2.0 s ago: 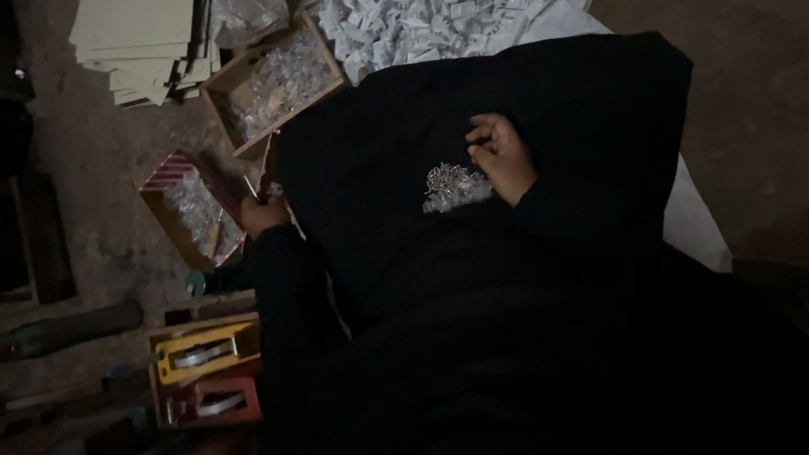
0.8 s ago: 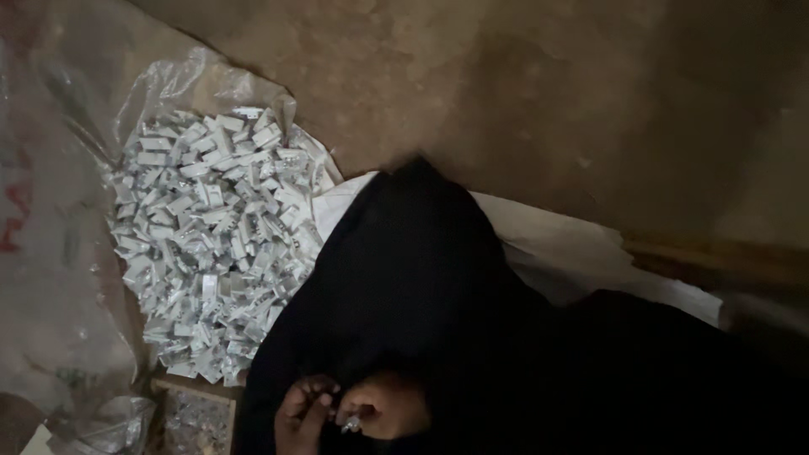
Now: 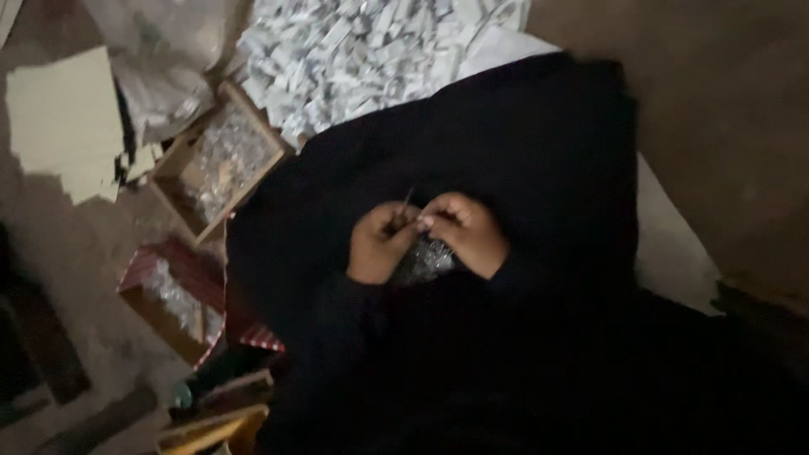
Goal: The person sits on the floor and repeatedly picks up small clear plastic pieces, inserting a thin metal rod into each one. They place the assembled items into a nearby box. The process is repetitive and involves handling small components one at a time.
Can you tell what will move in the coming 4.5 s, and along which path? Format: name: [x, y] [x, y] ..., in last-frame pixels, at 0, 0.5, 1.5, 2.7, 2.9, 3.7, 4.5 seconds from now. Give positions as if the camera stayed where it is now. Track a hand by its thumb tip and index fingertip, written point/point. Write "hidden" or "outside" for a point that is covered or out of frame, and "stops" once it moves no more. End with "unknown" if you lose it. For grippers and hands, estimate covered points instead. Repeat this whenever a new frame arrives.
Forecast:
thin metal screwdriver: [406, 205] [401, 211] [406, 224] [407, 227] [405, 225] stops
left hand: [420, 223]/[415, 220] [414, 229]/[416, 228] [416, 237]/[420, 233] [420, 237]/[425, 240] [423, 239]/[420, 238] [412, 234]/[419, 235] [416, 238]/[419, 232]
right hand: [428, 218]/[424, 216] [428, 222]/[423, 220] [430, 233]/[422, 225] [437, 226]/[431, 231] [432, 230]/[432, 235] [435, 226]/[433, 233] [432, 227]/[429, 227]

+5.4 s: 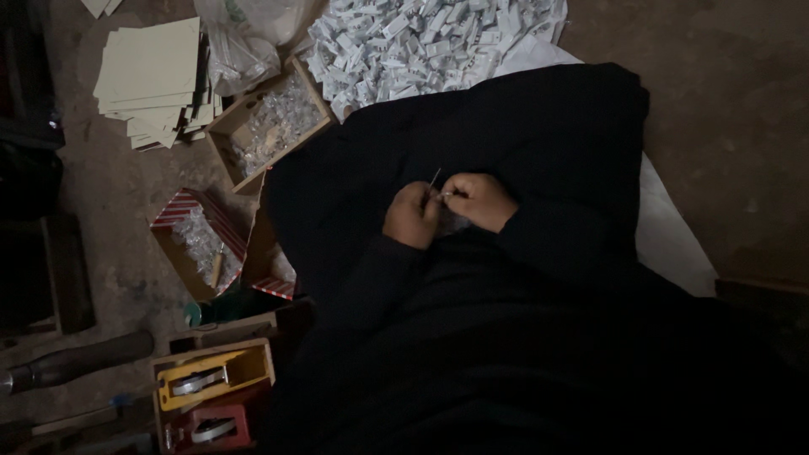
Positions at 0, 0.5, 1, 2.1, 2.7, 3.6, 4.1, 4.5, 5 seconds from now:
thin metal screwdriver: [434, 181] [436, 185] [438, 175] [438, 168] [419, 177] [421, 179] [418, 196] [426, 198] [429, 199]
small clear plastic piece: [444, 197] [444, 172] [446, 159] [437, 174] [425, 187] [427, 199] [428, 205] [431, 202] [437, 207]
left hand: [434, 197]/[432, 193] [429, 199]/[433, 188] [429, 198]/[433, 183] [433, 183]/[436, 169] [422, 193]/[436, 188] [417, 190]/[418, 186] [429, 209]/[430, 208] [429, 208]/[427, 214] [454, 255]/[467, 251]
right hand: [447, 199]/[446, 203] [447, 169]/[439, 173] [443, 163]/[443, 167] [609, 143]/[712, 65] [431, 196]/[426, 182] [435, 226]/[439, 230] [438, 213]/[449, 223] [437, 206]/[438, 209] [448, 208]/[446, 206]

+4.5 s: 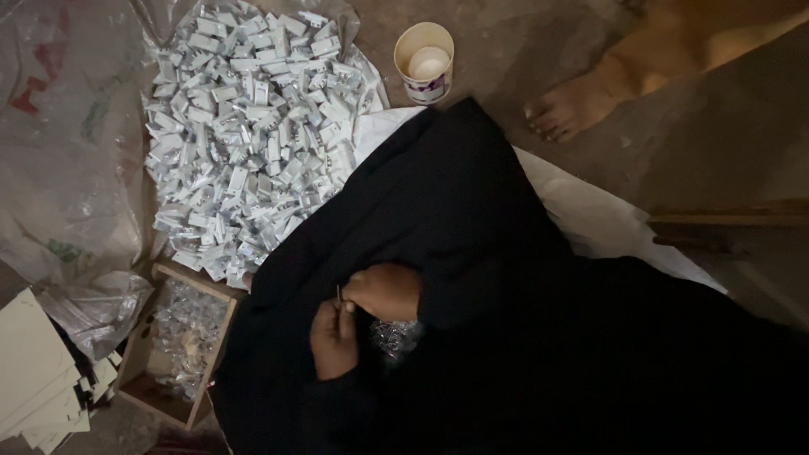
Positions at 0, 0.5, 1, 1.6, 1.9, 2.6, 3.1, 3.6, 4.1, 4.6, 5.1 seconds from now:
thin metal screwdriver: [339, 297] [341, 298] [343, 299] [359, 306] [367, 304] hidden hidden hidden [339, 353] [361, 333] [387, 325]
small clear plastic piece: [344, 301] [352, 302] [360, 303] [373, 301] [379, 299] [355, 306] hidden hidden hidden hidden hidden
left hand: [347, 305]/[349, 310] [394, 332]/[401, 321] [358, 309]/[357, 307] [367, 304]/[365, 306] [371, 306]/[372, 311] [353, 312]/[349, 304] [215, 450]/[217, 453] [267, 442]/outside [345, 372]/[338, 374] [367, 354]/[368, 348] [385, 342]/[379, 332]
right hand: [350, 303]/[353, 303] [363, 293]/[360, 292] [364, 299]/[359, 296] [382, 293]/[377, 293] [385, 293]/[384, 292] [389, 290]/[385, 289] [391, 338]/[388, 341] [391, 332]/[385, 337] [385, 276]/[367, 280] [383, 281]/[370, 285] [376, 286]/[366, 289]

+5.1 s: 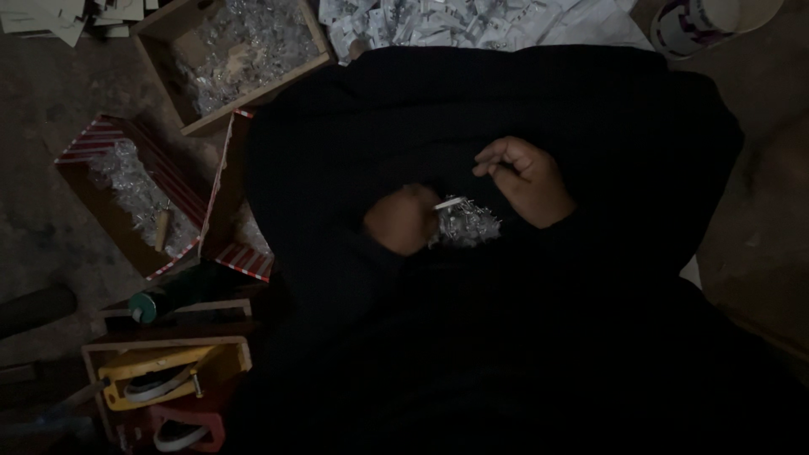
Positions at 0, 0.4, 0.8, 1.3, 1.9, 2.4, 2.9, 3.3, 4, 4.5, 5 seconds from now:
thin metal screwdriver: [445, 205] [436, 177] hidden hidden hidden hidden [447, 165] [440, 168] [437, 164] [446, 170] [453, 173]
small clear plastic piece: hidden [447, 194] [446, 192] [463, 187] [459, 185] [459, 180] [456, 182] [456, 189] [458, 181] [459, 186] [464, 186]
left hand: [431, 217]/[431, 204] [437, 206]/[441, 199] [431, 197]/[440, 185] [448, 195]/[452, 190] [455, 191]/[455, 188] [452, 188]/[455, 184] [446, 187]/[446, 184] [448, 187]/[448, 189] [448, 186]/[451, 187] [449, 190]/[454, 188] [453, 190]/[454, 186]
right hand: [490, 167]/[478, 162] [456, 201]/[445, 182] [461, 197]/[462, 189] [473, 183]/[468, 179] [464, 188]/[458, 167] [465, 182]/[456, 165] [469, 189]/[457, 174] [461, 191]/[458, 188] [468, 182]/[464, 180] [463, 193]/[460, 187] [467, 197]/[461, 193]

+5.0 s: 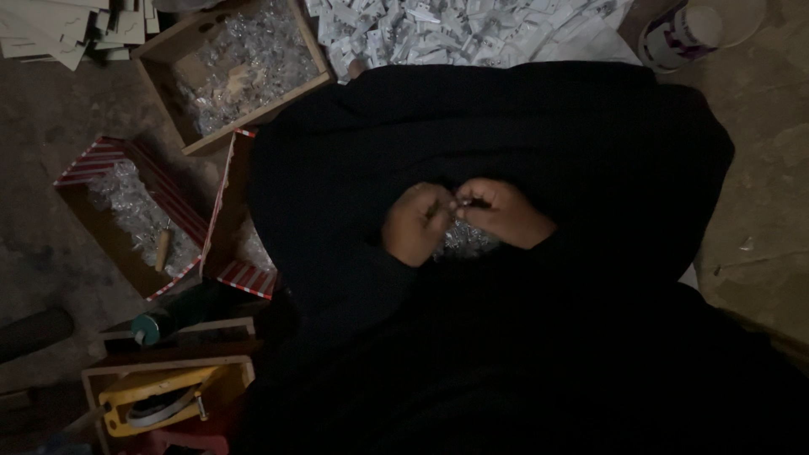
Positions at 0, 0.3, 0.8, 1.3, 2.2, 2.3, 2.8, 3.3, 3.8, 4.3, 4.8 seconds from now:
thin metal screwdriver: [447, 192] [451, 193] [458, 196] [456, 196] [424, 160] [450, 181] [448, 188] [440, 178] [438, 182] [445, 188] [450, 187]
small clear plastic piece: [459, 203] [459, 210] [474, 181] [470, 183] [451, 204] [448, 207] [457, 203] [444, 199] [447, 200] stops
left hand: [449, 208]/[449, 205] [453, 213]/[453, 213] [452, 210]/[459, 197] [450, 211]/[455, 199] [425, 178]/[424, 175] [442, 200]/[440, 190] [441, 215]/[446, 210] [429, 204]/[430, 198] [434, 204]/[434, 202] [437, 210]/[436, 202] [448, 210]/[448, 201]
right hand: [462, 214]/[457, 210] [460, 216]/[457, 217] [476, 179]/[469, 179] [472, 185]/[469, 182] [444, 248]/[449, 249] [447, 231]/[451, 232] [452, 217]/[453, 218] [462, 219]/[457, 219] [455, 209]/[457, 215] [462, 201]/[462, 202] [455, 206]/[452, 206]

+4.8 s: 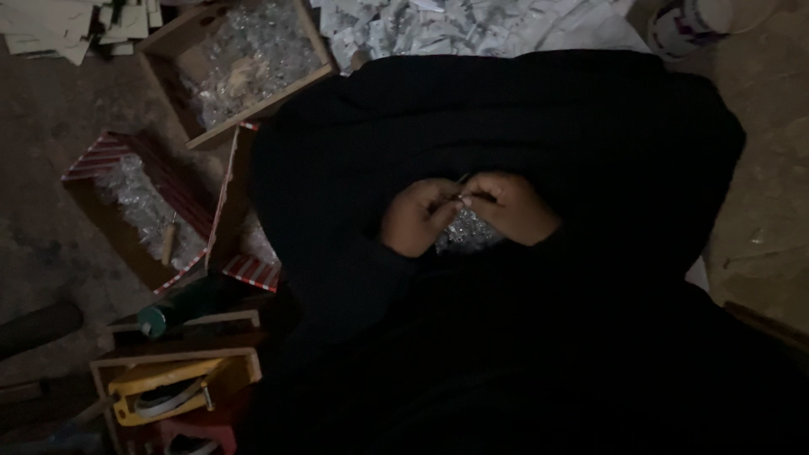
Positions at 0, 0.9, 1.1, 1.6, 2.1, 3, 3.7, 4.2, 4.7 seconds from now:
thin metal screwdriver: [459, 182] hidden hidden [435, 188] [448, 182] [447, 178] [455, 180] [459, 188] [464, 172]
small clear plastic piece: hidden hidden hidden hidden [452, 197] [453, 194] [468, 184] [475, 175] [459, 180]
left hand: [456, 205]/[456, 196] [244, 195]/[240, 197] [242, 165]/[233, 160] [429, 198]/[423, 200] [447, 203]/[444, 204] [449, 203]/[453, 201] [450, 197]/[450, 191] [453, 199]/[452, 194] [456, 186]/[453, 183]
right hand: [463, 201]/[461, 200] [464, 189]/[463, 189] [474, 173]/[473, 168] [480, 170]/[476, 167] [461, 200]/[458, 195] [463, 195]/[460, 195] [470, 182]/[470, 186] [475, 173]/[475, 175] [460, 180]/[459, 170]

